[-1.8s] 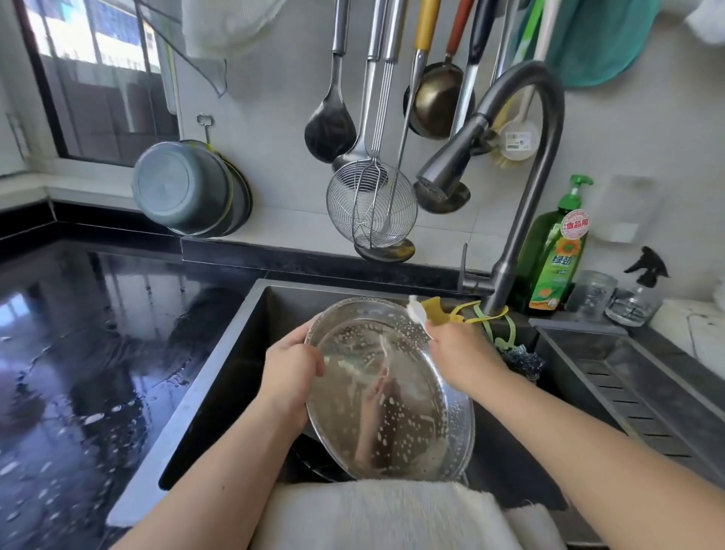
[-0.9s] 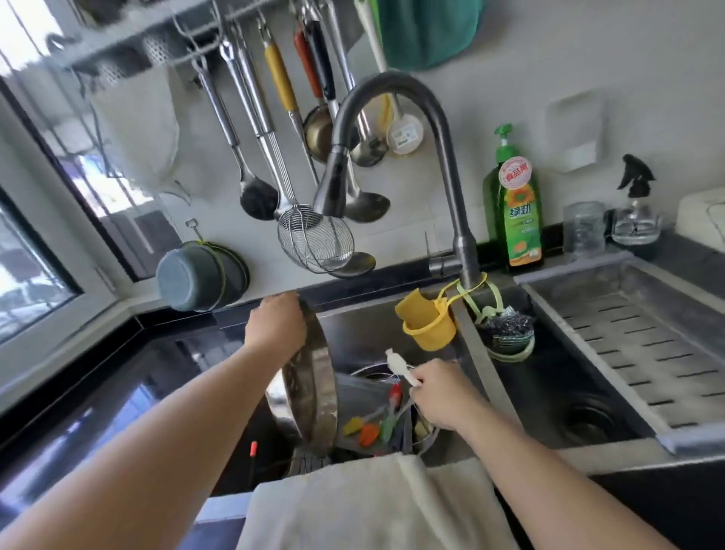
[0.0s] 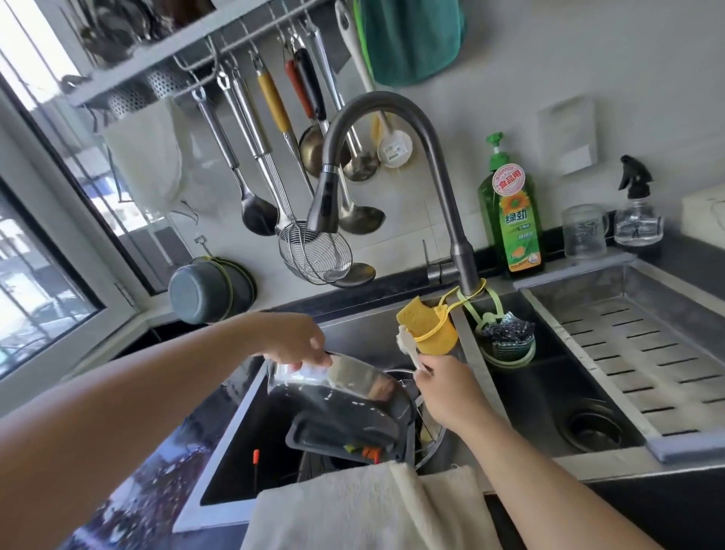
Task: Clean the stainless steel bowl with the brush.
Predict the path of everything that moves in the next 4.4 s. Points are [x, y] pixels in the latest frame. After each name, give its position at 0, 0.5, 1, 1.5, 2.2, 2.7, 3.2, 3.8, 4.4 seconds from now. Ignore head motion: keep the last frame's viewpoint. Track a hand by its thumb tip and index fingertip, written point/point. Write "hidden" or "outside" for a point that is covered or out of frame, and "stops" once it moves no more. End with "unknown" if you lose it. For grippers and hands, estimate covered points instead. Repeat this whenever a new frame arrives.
shallow stainless steel bowl: [340, 397] [333, 383] [332, 387] [321, 374] [316, 377] [332, 378] [338, 384] [336, 380] [333, 385]
white cleaning brush: [413, 354] [420, 330] [338, 367] [304, 369] [320, 381] [331, 383] [345, 386] [335, 381] [344, 397]
left hand: [331, 358]/[315, 365] [300, 322]/[299, 342] [315, 379]/[321, 361] [328, 389]/[323, 355] [325, 396]/[319, 383] [314, 375]/[339, 373] [301, 373]/[325, 372] [304, 362]/[344, 374] [299, 364]/[333, 373]
right hand: [422, 367]/[417, 381] [426, 351]/[423, 344] [360, 375]/[332, 348] [321, 378]/[303, 354] [334, 386]/[313, 365] [347, 383]/[326, 368] [363, 383]/[339, 372] [349, 382]/[326, 370] [357, 395]/[334, 384]

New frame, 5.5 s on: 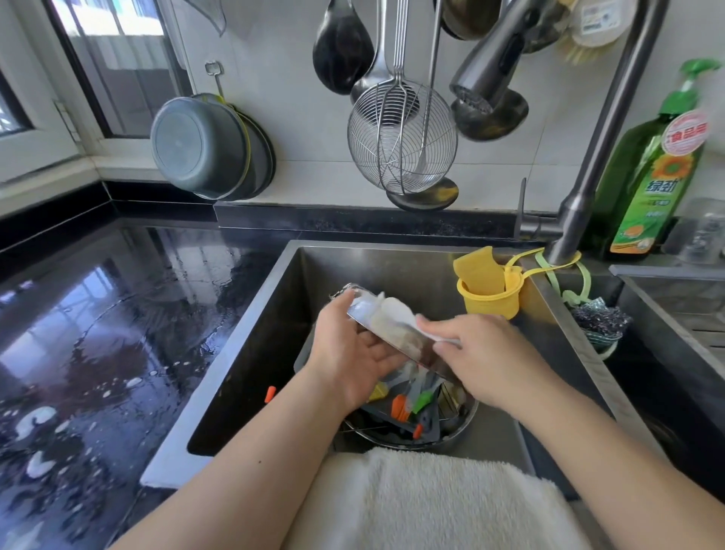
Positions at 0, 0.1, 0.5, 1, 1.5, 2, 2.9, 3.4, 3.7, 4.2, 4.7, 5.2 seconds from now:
shallow stainless steel bowl: [397, 332] [393, 335] [386, 333] [384, 329] [380, 326] [385, 330] [393, 331] [400, 334] [397, 333] [384, 325] [392, 329] [393, 337]
white cleaning brush: [417, 323] [427, 327] [406, 351] [406, 349] [408, 347] [406, 355] [413, 343] [425, 326] [426, 324] [411, 346] [415, 346] [423, 361]
left hand: [360, 293]/[391, 314] [354, 293]/[386, 313] [350, 292]/[381, 313] [342, 294]/[363, 305] [331, 297]/[353, 299] [328, 300]/[347, 303] [373, 310]/[393, 318] [360, 303]/[383, 309] [355, 305]/[375, 306] [334, 299]/[358, 300] [347, 299]/[372, 303] [352, 301]/[376, 311]
right hand: [437, 336]/[411, 311] [451, 335]/[421, 313] [424, 354]/[394, 330] [431, 353]/[400, 329] [431, 356]/[402, 331] [427, 363]/[398, 339] [431, 350]/[407, 324] [443, 341]/[421, 315] [444, 337]/[422, 311] [430, 358]/[404, 332] [435, 356]/[410, 330] [442, 366]/[415, 342]

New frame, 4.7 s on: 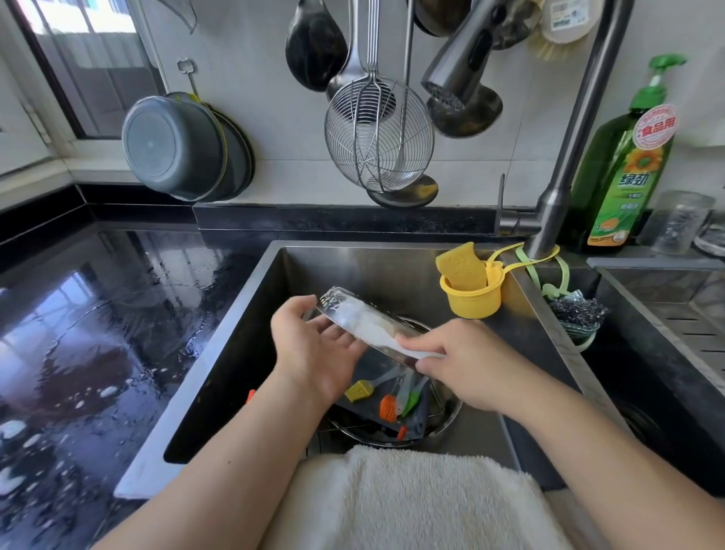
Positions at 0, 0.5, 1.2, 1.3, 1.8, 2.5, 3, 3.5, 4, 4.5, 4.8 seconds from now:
shallow stainless steel bowl: [374, 328] [375, 335] [388, 327] [386, 326] [402, 339] [386, 326] [377, 327] [382, 331] [385, 319] [394, 327] [387, 335]
white cleaning brush: [397, 344] [405, 358] [413, 320] [416, 334] [420, 320] [406, 348] [424, 362] [401, 346] [391, 324] [413, 321] [407, 321]
left hand: [327, 299]/[354, 302] [333, 300]/[358, 310] [350, 287]/[394, 327] [349, 287]/[390, 325] [353, 289]/[387, 324] [350, 288]/[388, 325] [325, 291]/[358, 305] [343, 291]/[364, 308] [334, 293]/[359, 314] [340, 295]/[368, 311] [337, 295]/[362, 311]
right hand: [416, 353]/[391, 328] [424, 362]/[397, 339] [436, 325]/[410, 302] [440, 333]/[411, 313] [446, 326]/[420, 308] [416, 354]/[386, 327] [447, 359]/[469, 392] [426, 344]/[447, 380] [422, 322]/[440, 358] [443, 318]/[460, 355] [442, 316]/[463, 350]

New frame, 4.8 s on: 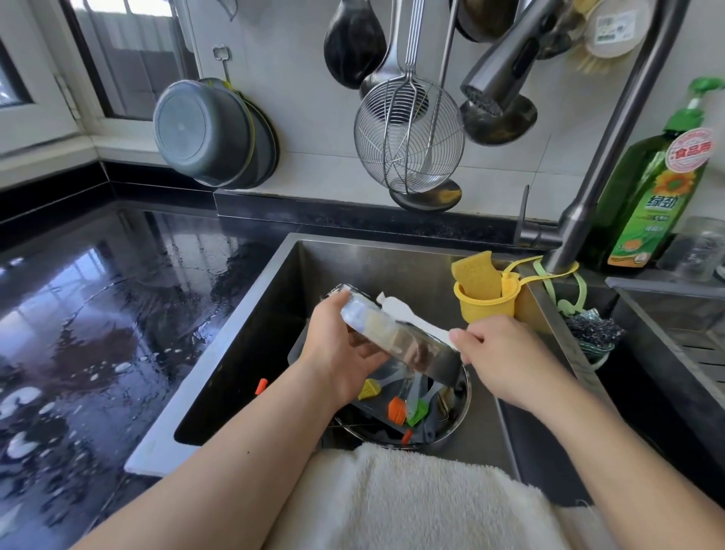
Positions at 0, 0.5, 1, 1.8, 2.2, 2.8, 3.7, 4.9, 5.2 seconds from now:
shallow stainless steel bowl: [400, 337] [394, 335] [391, 333] [390, 333] [394, 333] [398, 330] [405, 354] [365, 319] [390, 332]
white cleaning brush: [421, 324] [436, 359] [433, 362] [439, 368] [432, 354] [424, 332] [391, 315] [460, 370] [394, 314]
left hand: [353, 292]/[376, 311] [345, 293]/[369, 309] [344, 296]/[365, 308] [344, 294]/[364, 304] [342, 294]/[363, 303] [341, 287]/[369, 302] [360, 347]/[372, 320] [315, 284]/[350, 290] [329, 281]/[369, 298]
right hand: [457, 322]/[475, 358] [469, 353]/[490, 391] [467, 360]/[482, 397] [476, 362]/[491, 398] [469, 353]/[482, 389] [458, 330]/[479, 370] [421, 291]/[439, 308] [488, 348]/[522, 376] [422, 306]/[441, 339]

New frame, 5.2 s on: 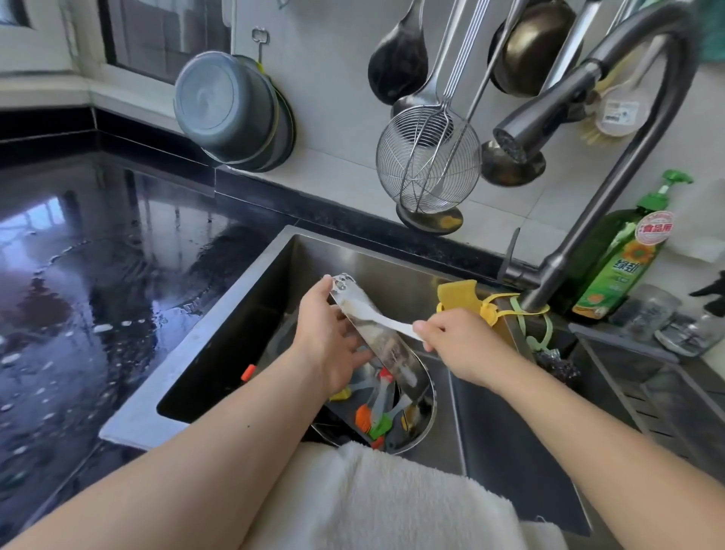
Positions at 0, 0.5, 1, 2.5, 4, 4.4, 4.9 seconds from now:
shallow stainless steel bowl: [382, 338] [370, 336] [373, 341] [389, 336] [393, 341] [394, 342] [406, 340]
white cleaning brush: [387, 322] [410, 358] [394, 382] [399, 348] [397, 346] [405, 355] [402, 337]
left hand: [333, 279]/[365, 302] [329, 293]/[349, 295] [339, 302]/[348, 305] [363, 292]/[374, 311] [369, 293]/[381, 322] [368, 291]/[379, 316] [367, 293]/[388, 317]
right hand: [416, 319]/[429, 353] [443, 358]/[456, 393] [426, 379]/[441, 415] [425, 355]/[437, 393] [426, 352]/[436, 390] [436, 358]/[447, 394] [437, 342]/[444, 379]

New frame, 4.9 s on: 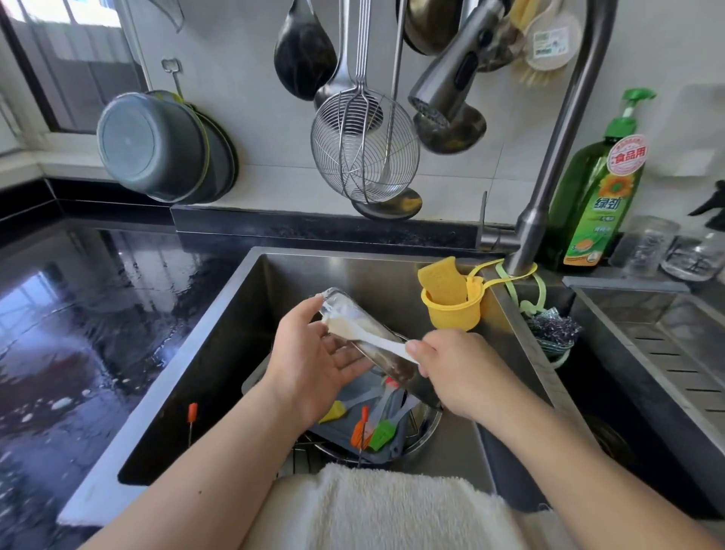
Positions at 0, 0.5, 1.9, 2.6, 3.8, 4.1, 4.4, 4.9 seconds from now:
shallow stainless steel bowl: [379, 340] [388, 352] [356, 339] [353, 329] [377, 358] [381, 357] [382, 355] [372, 336]
white cleaning brush: [374, 339] [393, 320] [408, 363] [379, 344] [373, 328] [374, 332] [384, 343] [367, 334]
left hand: [326, 302]/[358, 320] [336, 302]/[362, 324] [304, 303]/[334, 313] [295, 301]/[321, 305] [312, 301]/[347, 322] [323, 299]/[359, 324] [322, 295]/[361, 326] [316, 297]/[347, 322]
right hand: [411, 336]/[425, 373] [426, 319]/[442, 358] [441, 353]/[464, 391] [411, 340]/[431, 376] [404, 328]/[424, 364] [406, 329]/[425, 367] [413, 335]/[439, 376] [398, 337]/[413, 378]

